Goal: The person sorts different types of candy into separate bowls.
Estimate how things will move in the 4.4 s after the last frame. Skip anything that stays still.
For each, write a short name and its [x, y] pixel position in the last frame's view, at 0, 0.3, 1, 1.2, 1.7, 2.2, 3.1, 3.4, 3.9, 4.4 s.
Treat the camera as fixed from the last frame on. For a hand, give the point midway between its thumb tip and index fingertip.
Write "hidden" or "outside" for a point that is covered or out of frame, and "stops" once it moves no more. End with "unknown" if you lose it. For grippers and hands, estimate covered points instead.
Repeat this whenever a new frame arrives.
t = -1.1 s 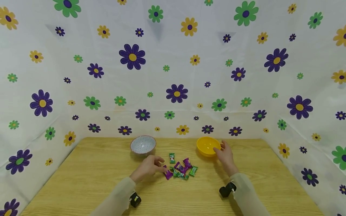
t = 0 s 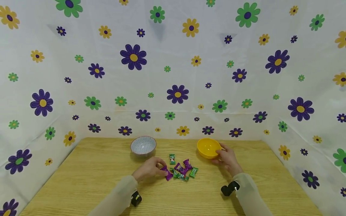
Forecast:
purple wrapped candy: [168, 173] [168, 173] [168, 174] [167, 173] [168, 169] [174, 159] [196, 148] [200, 148] [206, 153] [206, 153]
left hand: [162, 167] [163, 167] [161, 167] [160, 166] [160, 162] [166, 154] [186, 145] [190, 144] [192, 146] [185, 147]

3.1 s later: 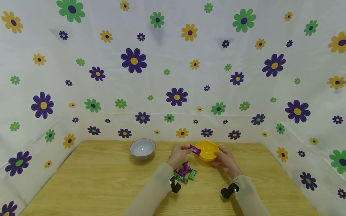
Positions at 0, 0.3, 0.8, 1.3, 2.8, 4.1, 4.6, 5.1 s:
purple wrapped candy: [195, 150] [199, 150] [205, 155] stops
left hand: [185, 147] [189, 146] [192, 148] [184, 149] [174, 165] [172, 167] [170, 167] [172, 163]

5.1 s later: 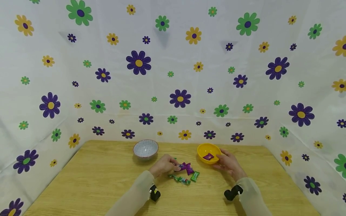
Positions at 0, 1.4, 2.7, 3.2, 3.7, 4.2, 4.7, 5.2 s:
purple wrapped candy: [182, 167] [202, 152] [210, 156] stops
left hand: [174, 165] [194, 151] [190, 154] [184, 161] stops

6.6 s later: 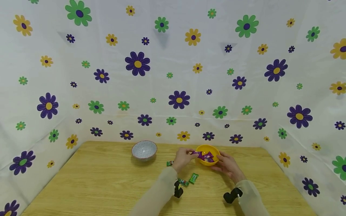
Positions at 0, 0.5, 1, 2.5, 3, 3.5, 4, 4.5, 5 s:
purple wrapped candy: [197, 154] [203, 153] [204, 156] hidden hidden hidden hidden hidden hidden
left hand: [191, 150] [196, 149] [193, 150] [152, 152] [141, 147] [130, 144] stops
right hand: [210, 151] [210, 151] [209, 150] [210, 152] [211, 151] [213, 151] [213, 150] [195, 163] [187, 169]

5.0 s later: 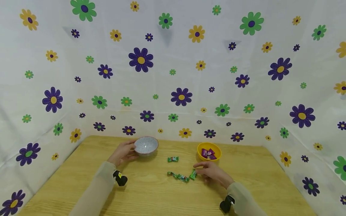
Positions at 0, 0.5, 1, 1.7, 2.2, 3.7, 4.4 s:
green wrapped candy: [194, 175] [194, 176] [193, 177] [189, 172] [181, 162] [154, 147] [147, 151]
right hand: [188, 165] [187, 169] [188, 171] [184, 165] [178, 157] [152, 142] [152, 142]

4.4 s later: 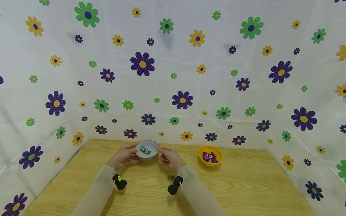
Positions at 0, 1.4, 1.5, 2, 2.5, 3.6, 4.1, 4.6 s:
green wrapped candy: [185, 182] [185, 182] [185, 182] [185, 182] [185, 181] [184, 176] [177, 167] [173, 159]
right hand: [153, 145] [175, 167] [176, 169] [176, 174] [177, 176] [177, 170] [171, 161] [168, 154]

